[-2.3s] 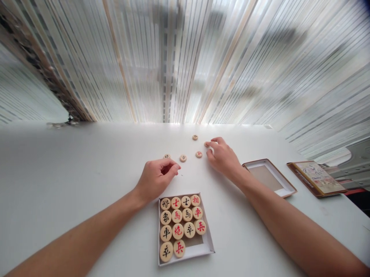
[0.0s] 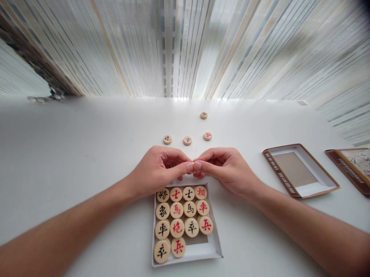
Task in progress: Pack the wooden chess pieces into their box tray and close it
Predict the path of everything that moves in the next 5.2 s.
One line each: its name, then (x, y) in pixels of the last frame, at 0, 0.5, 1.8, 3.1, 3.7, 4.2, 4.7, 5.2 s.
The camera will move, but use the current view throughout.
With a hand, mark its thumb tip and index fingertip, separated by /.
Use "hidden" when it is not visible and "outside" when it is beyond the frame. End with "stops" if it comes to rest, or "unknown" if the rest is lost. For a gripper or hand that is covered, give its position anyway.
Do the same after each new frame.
left hand: (198, 168)/(197, 173) (195, 165)/(195, 169) (198, 176)/(199, 166) (195, 178)/(200, 167) (197, 171)/(199, 166) (196, 165)/(196, 159) (195, 168)/(193, 157) (194, 165)/(193, 155)
right hand: (193, 169)/(194, 168) (195, 165)/(191, 161) (191, 182)/(195, 168) (190, 177)/(198, 174) (192, 174)/(195, 175) (191, 174)/(189, 164) (194, 170)/(193, 156) (198, 169)/(194, 153)

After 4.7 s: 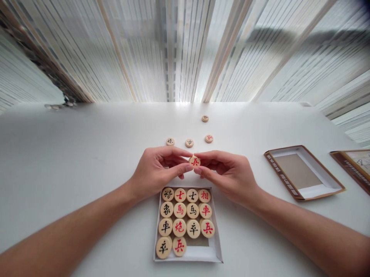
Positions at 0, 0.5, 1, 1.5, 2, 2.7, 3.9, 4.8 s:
left hand: (196, 169)/(194, 158) (194, 166)/(194, 157) (195, 169)/(194, 158) (195, 172)/(196, 158) (196, 173)/(197, 156) (197, 176)/(201, 165) (196, 174)/(199, 163) (197, 171)/(196, 161)
right hand: (195, 171)/(194, 158) (198, 170)/(194, 155) (195, 178)/(196, 159) (195, 173)/(192, 158) (196, 162)/(195, 174) (189, 177)/(196, 176) (193, 177)/(190, 169) (196, 175)/(190, 163)

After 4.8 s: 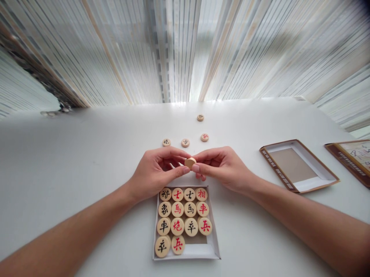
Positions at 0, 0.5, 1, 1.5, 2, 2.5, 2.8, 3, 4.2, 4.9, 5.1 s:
wooden chess piece with red 兵: (190, 163) (190, 165) (189, 164) (197, 170) (183, 243) (180, 251) (179, 252) (178, 247) stops
left hand: (193, 170)/(192, 160) (186, 167)/(186, 165) (189, 167)/(186, 164) (181, 156)/(186, 162) (184, 162)/(187, 164) (185, 163)/(188, 166) (185, 163)/(188, 167) (185, 164)/(188, 166) (172, 151)/(177, 157) (147, 155)/(150, 158) (144, 156)/(148, 160)
right hand: (191, 174)/(185, 163) (189, 179)/(187, 161) (189, 174)/(187, 162) (195, 179)/(196, 172) (184, 254)/(180, 245) (179, 265)/(178, 254) (178, 263)/(176, 253) (179, 261)/(177, 252) (215, 164)/(216, 173) (208, 163)/(208, 171) (207, 165)/(207, 173)

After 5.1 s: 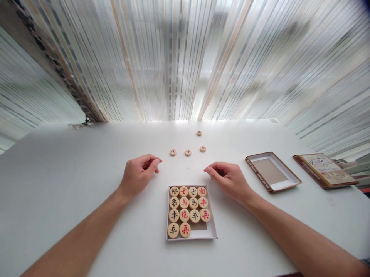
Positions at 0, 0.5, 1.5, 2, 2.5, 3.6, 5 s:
wooden chess piece with black 卒: (188, 152) (188, 152) (188, 152) (189, 153) (195, 161) (199, 164) (203, 174)
left hand: (159, 161)/(161, 165) (161, 161)/(162, 165) (160, 163)/(162, 165) (163, 164)/(165, 166) (164, 165)/(165, 166) (164, 166)/(165, 167) (169, 208)/(175, 188)
right hand: (207, 169)/(207, 176) (206, 170)/(206, 178) (205, 153)/(205, 157) (195, 162)/(187, 155) (200, 165)/(192, 156) (198, 166)/(199, 164) (203, 175)/(202, 172)

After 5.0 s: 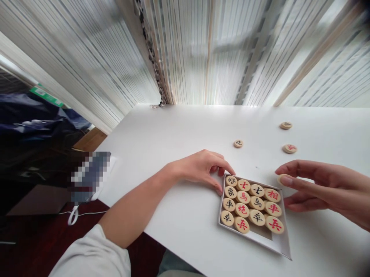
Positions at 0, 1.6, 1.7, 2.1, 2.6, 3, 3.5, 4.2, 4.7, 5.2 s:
wooden chess piece with black 卒: (284, 179) hidden hidden (285, 161) (281, 161) (279, 162) (280, 161) (282, 162) (283, 164) (285, 165)
left hand: (229, 199)/(237, 181) (130, 159)/(126, 167) (131, 159)/(126, 166) (237, 151)/(231, 151) (282, 163)/(278, 163) (285, 163)/(281, 165) (282, 161)/(283, 158) (284, 170)/(284, 159) (282, 170)/(287, 163) (281, 173)/(287, 162)

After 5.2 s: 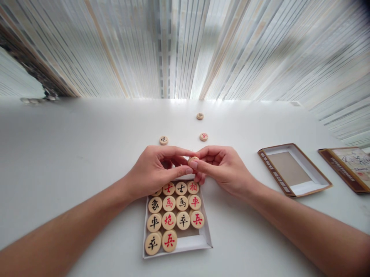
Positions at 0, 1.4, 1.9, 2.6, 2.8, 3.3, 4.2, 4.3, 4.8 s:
wooden chess piece with black 卒: (194, 162) (191, 157) (191, 160) (192, 163) (192, 163) (192, 163) (206, 229) (201, 241) (187, 260)
left hand: (194, 169)/(199, 156) (189, 163)/(191, 153) (192, 168)/(195, 156) (193, 170)/(197, 161) (192, 169)/(195, 160) (192, 169)/(197, 159) (182, 163)/(189, 156) (183, 163)/(189, 157) (181, 166)/(190, 161)
right hand: (189, 169)/(191, 164) (191, 161)/(185, 158) (189, 162)/(189, 172) (189, 166)/(187, 171) (190, 165)/(187, 171) (192, 161)/(185, 167) (204, 239)/(198, 220) (201, 251)/(194, 235) (188, 267)/(186, 256)

